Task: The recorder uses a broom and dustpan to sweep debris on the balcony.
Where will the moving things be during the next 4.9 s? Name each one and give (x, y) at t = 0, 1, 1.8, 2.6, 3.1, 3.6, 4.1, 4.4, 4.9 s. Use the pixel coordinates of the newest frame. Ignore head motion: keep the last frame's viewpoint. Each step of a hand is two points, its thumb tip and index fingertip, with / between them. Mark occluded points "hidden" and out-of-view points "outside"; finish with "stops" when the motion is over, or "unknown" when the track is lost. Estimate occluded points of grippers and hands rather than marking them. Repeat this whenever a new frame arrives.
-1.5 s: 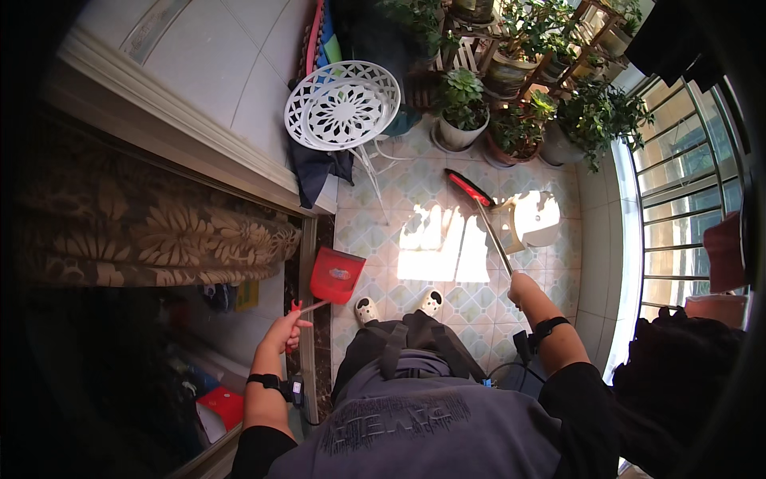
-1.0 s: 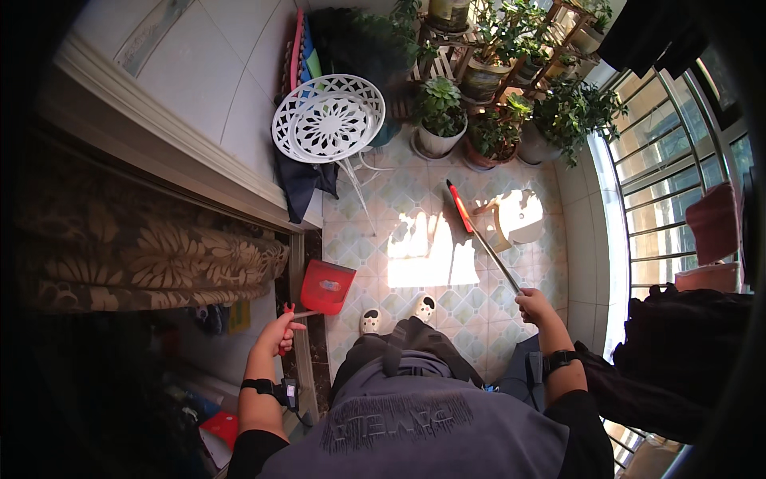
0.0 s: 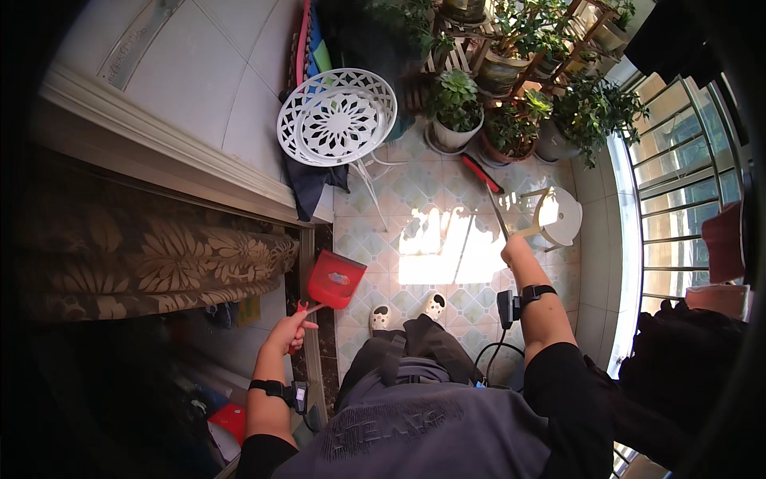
red broom with metal handle: (490, 190) (501, 264) (458, 279) (435, 286) (367, 321) (461, 300) (480, 325) (414, 369) (422, 317)
red long-handled dustpan: (335, 279) (359, 287) (365, 290) (346, 296) (336, 298) (331, 325) (365, 367) (363, 374) (352, 378)
left hand: (304, 309)/(315, 326) (350, 289)/(354, 310) (345, 286)/(347, 306) (319, 294)/(321, 313) (316, 301)/(315, 318) (295, 312)/(304, 338) (318, 374)/(324, 389) (335, 377)/(340, 390) (324, 390)/(332, 401)
right hand: (510, 248)/(508, 249) (516, 342)/(517, 336) (493, 384)/(497, 379) (487, 384)/(493, 373) (454, 400)/(461, 386) (485, 386)/(487, 380) (485, 402)/(490, 389) (476, 434)/(478, 413) (476, 383)/(477, 371)

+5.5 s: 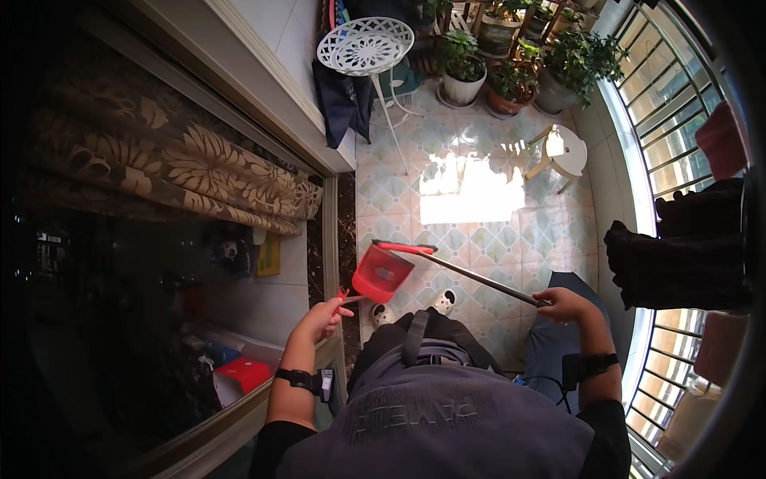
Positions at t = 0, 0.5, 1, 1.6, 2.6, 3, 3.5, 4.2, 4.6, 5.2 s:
red broom with metal handle: (425, 256) (417, 234) (414, 237) (413, 244) (495, 158) (506, 237) (404, 365) (377, 403) (409, 328) (394, 345)
red long-handled dustpan: (382, 274) (372, 285) (365, 285) (379, 254) (484, 170) (471, 187) (443, 250) (431, 327) (441, 317) (459, 287)
left hand: (341, 297)/(351, 313) (331, 290)/(347, 305) (317, 302)/(333, 316) (307, 298)/(319, 316) (405, 161)/(397, 177) (426, 148)/(414, 157) (454, 203)/(436, 205) (445, 300)/(435, 292) (442, 301)/(431, 289) (460, 270)/(451, 258)
right hand: (540, 311)/(534, 297) (504, 285)/(498, 277) (521, 298)/(519, 287) (485, 285)/(481, 278) (508, 233)/(508, 231) (456, 324)/(453, 323) (314, 373)/(310, 371) (320, 369)/(324, 373) (299, 315)/(295, 314) (318, 302)/(318, 303)

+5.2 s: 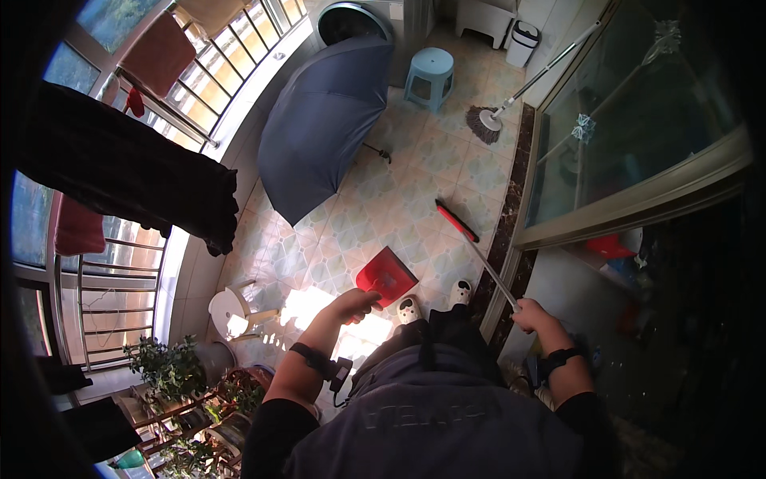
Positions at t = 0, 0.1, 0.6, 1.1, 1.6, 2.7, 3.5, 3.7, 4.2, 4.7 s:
red broom with metal handle: (467, 239) (436, 264) (463, 218) (399, 301) (414, 227) (361, 247) (431, 244) (479, 209) (483, 134) (463, 137)
red long-handled dustpan: (385, 277) (384, 278) (365, 291) (350, 305) (340, 321) (321, 346) (359, 290) (386, 248) (436, 189) (435, 180)
left hand: (379, 293)/(382, 305) (376, 295)/(378, 306) (331, 323)/(343, 323) (329, 331)/(337, 340) (316, 367)/(322, 356) (306, 374)/(321, 375) (335, 311)/(347, 309) (353, 290)/(367, 285) (382, 198)/(393, 213) (387, 193)/(395, 199)
right hand: (517, 308)/(518, 307) (514, 322)/(516, 321) (535, 295)/(531, 284) (511, 326)/(507, 319) (505, 268)/(505, 262) (442, 258)/(443, 250) (530, 293)/(526, 282) (539, 292)/(540, 284) (531, 201)/(531, 195) (522, 181)/(516, 176)

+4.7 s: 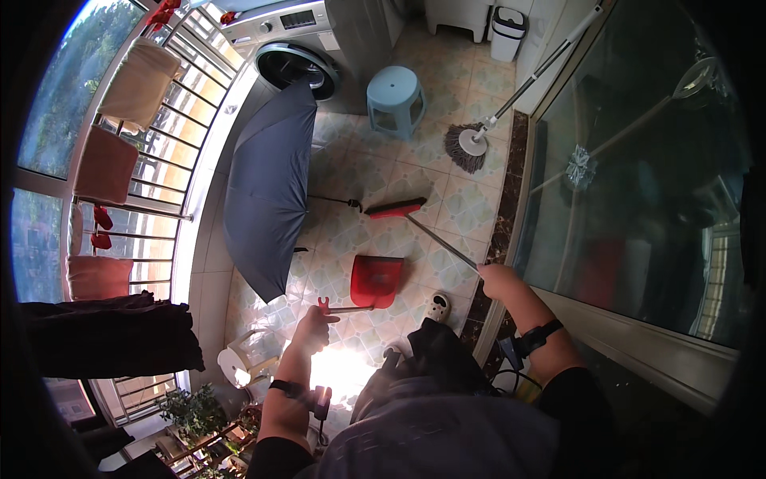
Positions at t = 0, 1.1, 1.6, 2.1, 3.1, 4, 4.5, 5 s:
red broom with metal handle: (410, 218) (407, 314) (396, 351) (388, 352) (332, 367) (383, 368) (412, 351) (403, 348)
red long-handled dustpan: (376, 281) (345, 345) (321, 367) (317, 363) (306, 362) (348, 360) (378, 343) (377, 344)
left hand: (321, 309)/(332, 312) (310, 351)/(322, 360) (294, 360)/(304, 371) (298, 358)/(307, 367) (300, 372)/(312, 378) (322, 359)/(338, 370) (335, 372)/(342, 376) (340, 370)/(345, 373)
right hand: (484, 270)/(479, 258) (469, 379)/(471, 371) (484, 413)/(490, 392) (461, 405)/(466, 403) (422, 395)/(429, 396) (410, 370)/(416, 359) (429, 352)/(430, 347) (435, 344)/(432, 341)

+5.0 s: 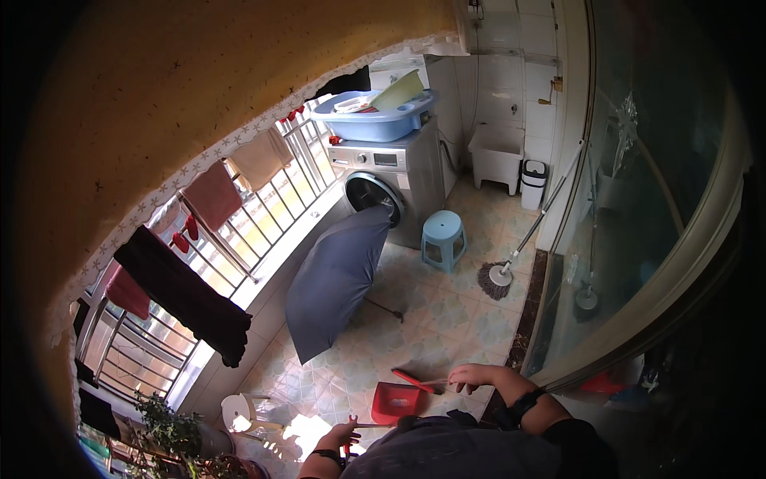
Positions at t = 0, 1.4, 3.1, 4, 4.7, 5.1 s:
red broom with metal handle: (424, 382) (401, 418) hidden hidden hidden hidden
red long-handled dustpan: (396, 404) (377, 400) outside (707, 385) (714, 369) (707, 374)
left hand: (357, 415)/(358, 426) (336, 391)/(329, 398) outside (693, 403)/(684, 404) (703, 393)/(698, 394) (698, 397)/(692, 399)
right hand: (450, 377)/(448, 381) (454, 465)/(455, 467) unknown

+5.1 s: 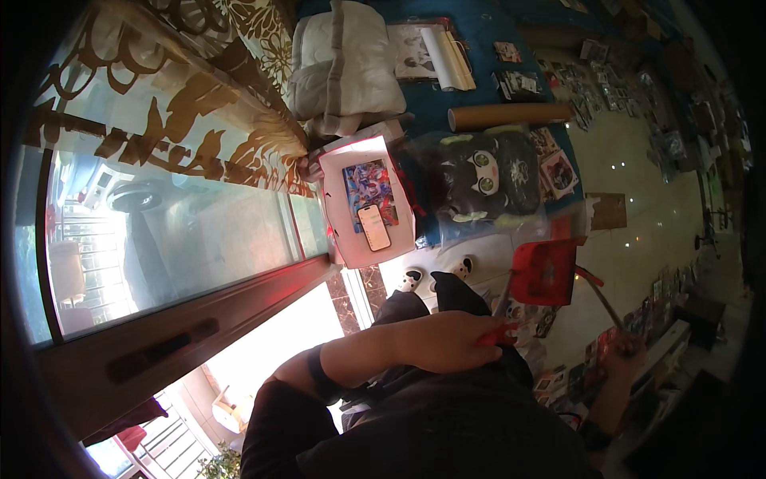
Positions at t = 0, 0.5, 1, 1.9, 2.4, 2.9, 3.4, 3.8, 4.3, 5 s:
red broom with metal handle: (592, 285) (586, 289) (585, 288) (586, 289) (583, 291) (603, 300) (663, 322) (685, 322) (703, 301) (726, 253)
red long-handled dustpan: (542, 273) (529, 280) (523, 282) (520, 289) (518, 290) (573, 299) (666, 315) (696, 296) (722, 259) (736, 233)
left hand: (495, 353)/(506, 325) (486, 357)/(494, 329) (481, 356)/(491, 328) (477, 359)/(490, 332) (480, 357)/(489, 333) (520, 351)/(533, 327) (653, 296)/(645, 292) (697, 258)/(690, 259) (721, 237)/(717, 238) (734, 210)/(731, 206)
right hand: (638, 332)/(636, 333) (634, 338)/(632, 339) (634, 338)/(630, 337) (632, 346)/(628, 343) (631, 349)/(626, 350) (622, 385)/(622, 380) (634, 396)/(632, 394) (656, 382)/(654, 380) (690, 348)/(688, 345) (721, 282)/(720, 283)

